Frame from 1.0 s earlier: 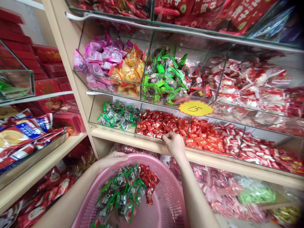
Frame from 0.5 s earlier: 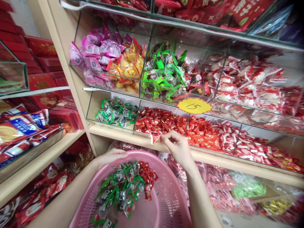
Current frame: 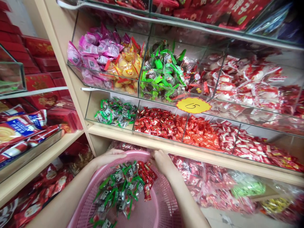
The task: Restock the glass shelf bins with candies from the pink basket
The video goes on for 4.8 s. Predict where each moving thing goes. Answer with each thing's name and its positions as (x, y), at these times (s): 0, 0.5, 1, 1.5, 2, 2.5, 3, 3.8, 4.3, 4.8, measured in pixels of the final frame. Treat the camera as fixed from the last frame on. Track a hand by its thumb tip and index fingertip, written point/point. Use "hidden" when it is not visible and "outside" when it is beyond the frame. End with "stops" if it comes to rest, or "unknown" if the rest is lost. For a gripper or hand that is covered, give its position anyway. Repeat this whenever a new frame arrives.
pink plastic basket: (130, 197) (129, 196) (132, 193) (131, 192) (131, 193) (129, 195) (129, 194) (132, 189) (131, 194) (130, 197)
red wrapped candy: hidden hidden hidden hidden (149, 148) (142, 162) (141, 164) hidden hidden hidden
red wrapped candy: hidden hidden hidden hidden hidden hidden hidden hidden (152, 136) (148, 159)
right hand: (152, 158)/(152, 161) (150, 157)/(151, 159) (156, 129)/(158, 130) (158, 127)/(157, 128) (155, 145)/(153, 149) (147, 159)/(145, 162) (146, 158)/(144, 159) (152, 126)/(155, 126) (154, 142)/(154, 138) (155, 163)/(152, 159)

